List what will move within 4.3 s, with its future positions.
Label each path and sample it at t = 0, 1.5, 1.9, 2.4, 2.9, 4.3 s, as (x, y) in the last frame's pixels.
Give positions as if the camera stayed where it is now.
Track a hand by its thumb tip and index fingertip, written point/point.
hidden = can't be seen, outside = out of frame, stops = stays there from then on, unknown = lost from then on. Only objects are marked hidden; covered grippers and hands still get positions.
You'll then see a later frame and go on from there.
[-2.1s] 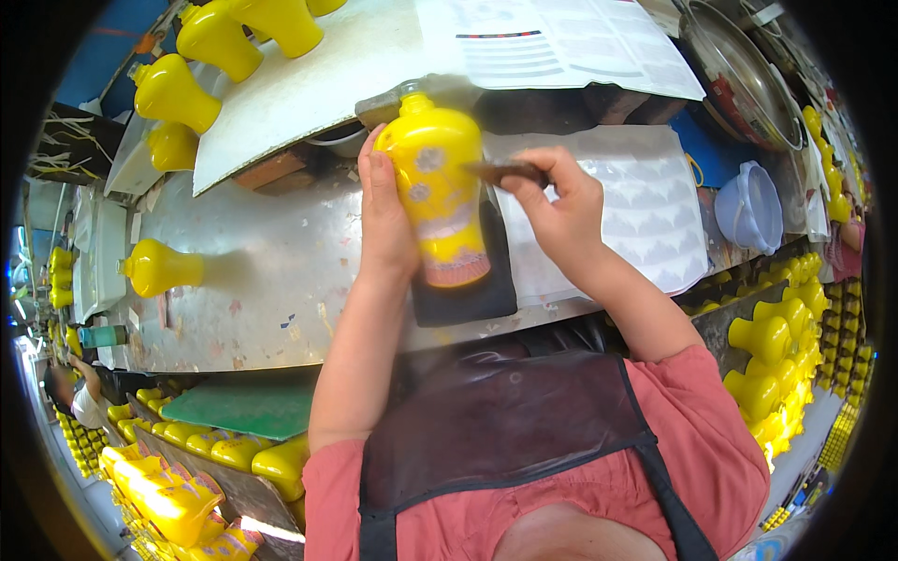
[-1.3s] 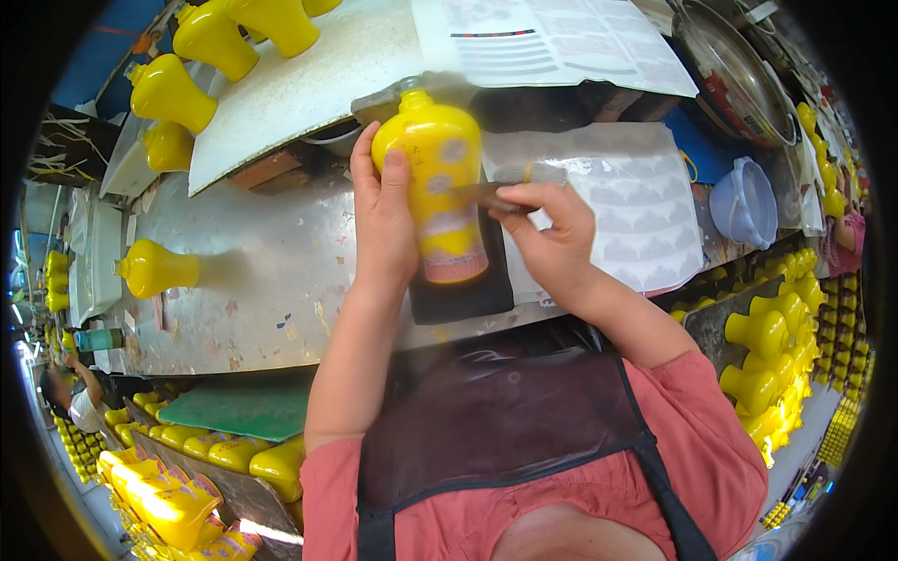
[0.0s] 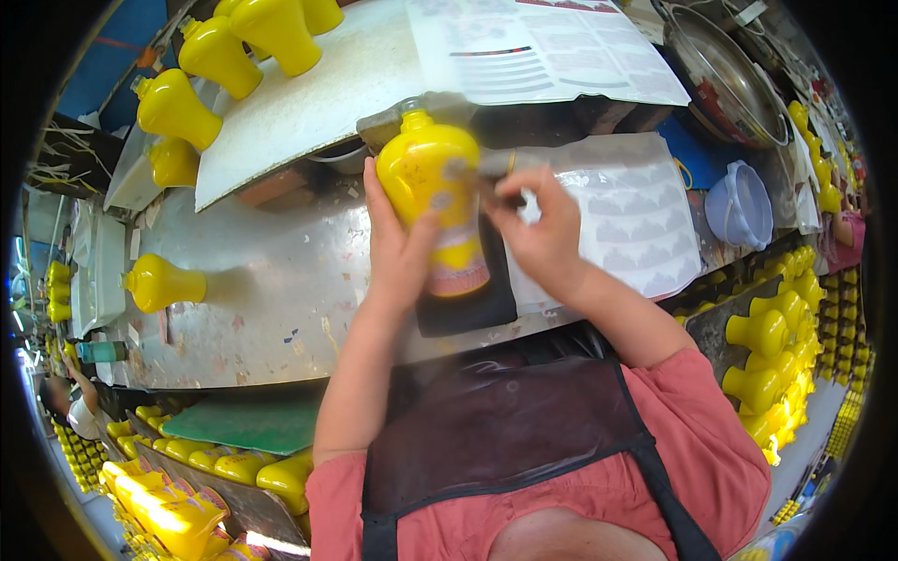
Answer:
brown scraper: (484, 185) hidden (458, 119) (431, 110) (490, 200) (543, 291)
small gray cloth: (502, 165) (451, 257) (468, 234) (487, 207) (506, 181) (515, 252)
left hand: (430, 205)/(367, 161) (416, 238)/(384, 186) (429, 228)/(371, 177) (437, 164)/(402, 132) (384, 164)/(387, 145) (361, 162)/(417, 143)
right hand: (484, 202)/(500, 189) (464, 291)/(437, 274) (456, 129)/(442, 99) (430, 103)/(425, 85) (503, 206)/(502, 198) (512, 231)/(492, 209)

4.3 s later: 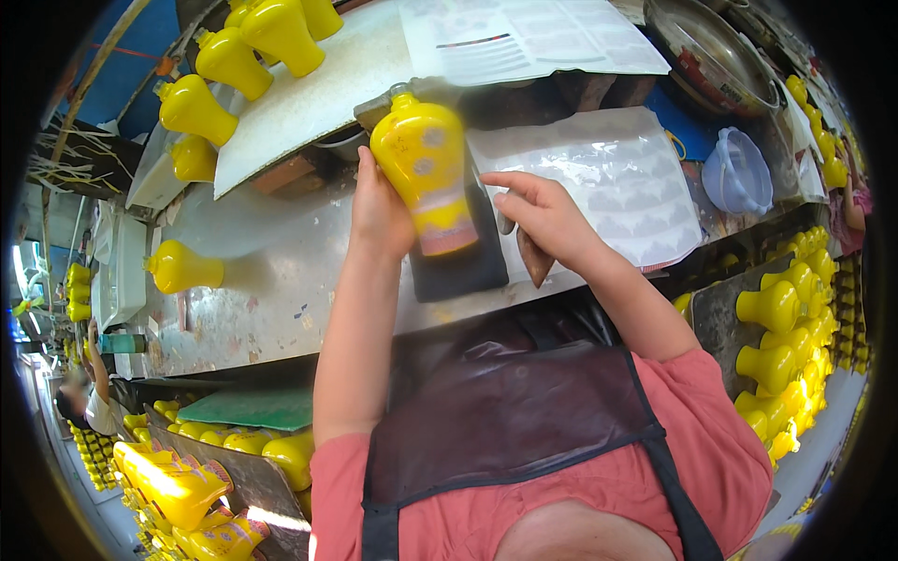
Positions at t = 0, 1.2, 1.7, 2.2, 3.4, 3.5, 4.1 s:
brown scraper: (535, 257) (518, 260) (526, 256) (517, 253) (523, 218) (524, 218) (525, 228)
small gray cloth: (505, 220) (492, 196) (495, 198) (497, 187) stops
left hand: (360, 146)/(411, 127) (428, 202)/(380, 161) (422, 220)/(381, 170) (426, 213)/(377, 163) (383, 209)/(375, 162) (383, 209)/(376, 162) (391, 201)/(384, 162)
right hand: (499, 199)/(483, 183) (477, 206)/(471, 171) (481, 203)/(476, 172) (479, 205)/(482, 159) (489, 148)/(474, 171) (490, 147)/(476, 173) (493, 153)/(481, 145)

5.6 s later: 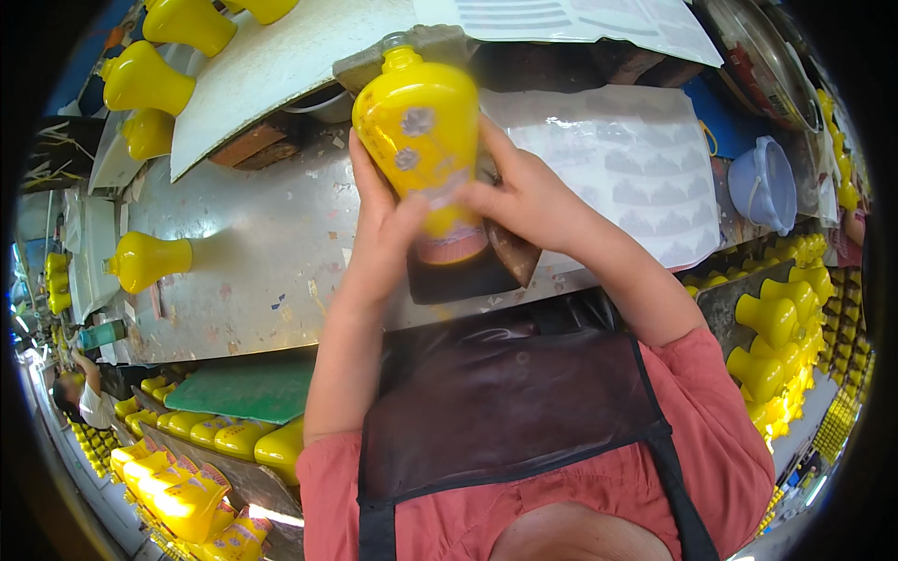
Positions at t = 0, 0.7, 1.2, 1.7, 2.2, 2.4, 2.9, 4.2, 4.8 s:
brown scraper: (515, 252) (529, 235) (546, 229) (543, 222) (538, 228) (544, 223) (536, 228) (525, 240) (535, 254)
left hand: (428, 187)/(356, 124) (423, 189)/(362, 124) (408, 185)/(368, 121) (410, 188)/(368, 122) (409, 187)/(370, 126) (410, 187)/(369, 124) (410, 185)/(371, 126) (421, 190)/(367, 135) (402, 176)/(388, 175)
right hand: (450, 183)/(460, 109) (474, 165)/(466, 110) (483, 189)/(463, 146) (478, 180)/(455, 145) (476, 184)/(459, 152) (478, 179)/(455, 144) (474, 173)/(460, 143) (484, 172)/(486, 173) (487, 163)/(476, 155)

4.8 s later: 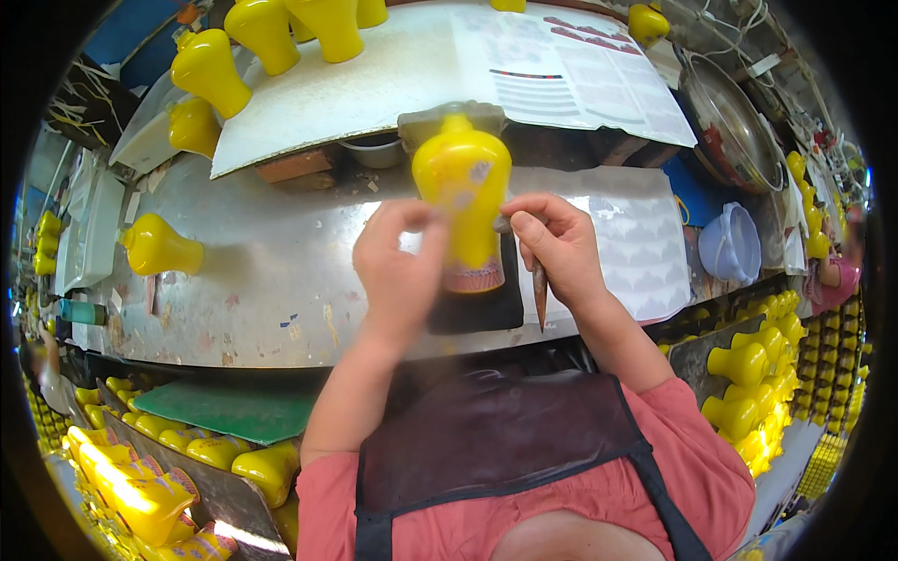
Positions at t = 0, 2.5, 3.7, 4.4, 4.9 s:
brown scraper: (540, 292) hidden (535, 203) (531, 276) (528, 281)
small gray cloth: (504, 223) hidden (502, 91) hidden hidden
left hand: (440, 218)/(429, 215) (446, 201)/(411, 159) (463, 236)/(403, 176) (443, 222)/(412, 180) (433, 229)/(417, 189)

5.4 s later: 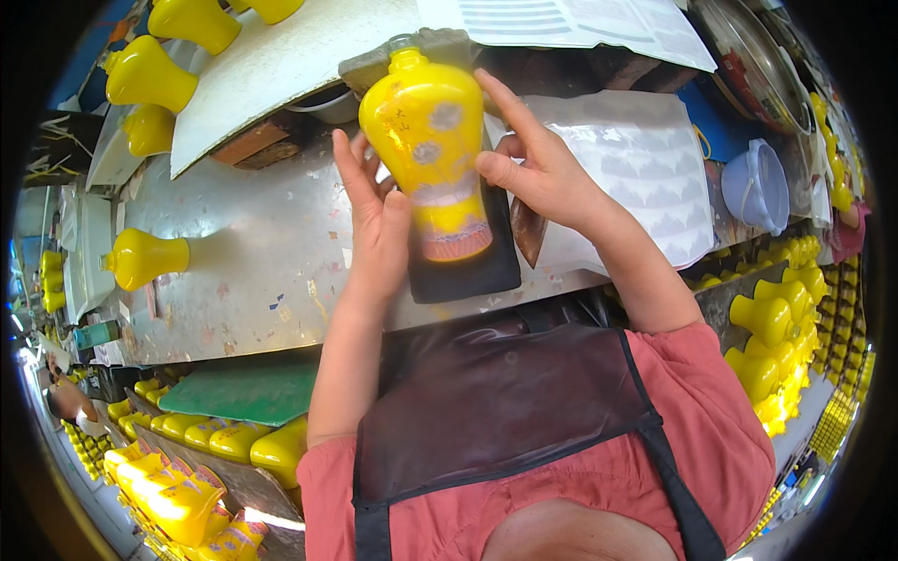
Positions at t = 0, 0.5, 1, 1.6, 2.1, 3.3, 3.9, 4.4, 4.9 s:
brown scraper: (528, 230) (517, 235) (518, 233) (524, 240) (549, 217) (553, 201) (543, 233) (526, 248) (522, 225)
small gray cloth: hidden hidden hidden hidden hidden hidden (516, 129) (499, 148) (512, 83)
left hand: (403, 187)/(356, 125) (436, 178)/(395, 103) (432, 183)/(405, 105) (429, 187)/(357, 125) (335, 173)/(371, 124) (321, 190)/(375, 123) (411, 168)/(373, 120) (429, 178)/(358, 116) (438, 182)/(356, 108)
right hand: (472, 176)/(478, 82) (461, 181)/(477, 78) (468, 178)/(477, 76) (471, 182)/(483, 86) (506, 124)/(486, 105) (521, 97)/(481, 128) (500, 141)/(500, 83) (468, 179)/(492, 95) (473, 142)/(474, 75)

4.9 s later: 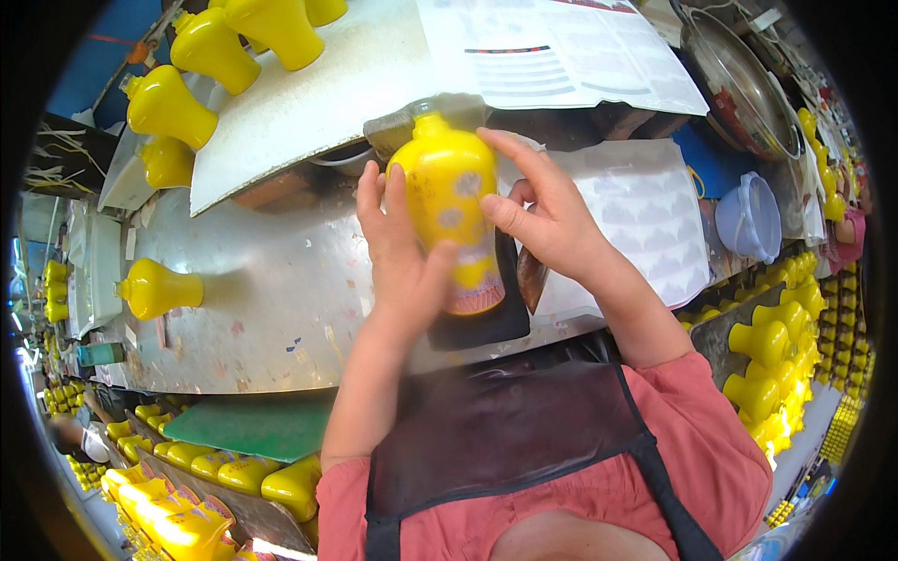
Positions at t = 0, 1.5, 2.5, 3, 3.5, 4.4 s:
brown scraper: (530, 279) (513, 258) (530, 235) (500, 259) (469, 285) (535, 282)
small gray cloth: (522, 146) (517, 126) (495, 111) (470, 86) (507, 267) (509, 204)
left hand: (454, 239)/(379, 168) (461, 230)/(388, 165) (471, 219)/(401, 159) (449, 215)/(387, 158) (405, 186)/(388, 149) (470, 230)/(401, 154)
right hand: (487, 203)/(487, 137) (476, 198)/(469, 133) (483, 159)/(462, 126) (468, 168)/(433, 155) (506, 286)/(488, 284) (490, 237)/(492, 148)

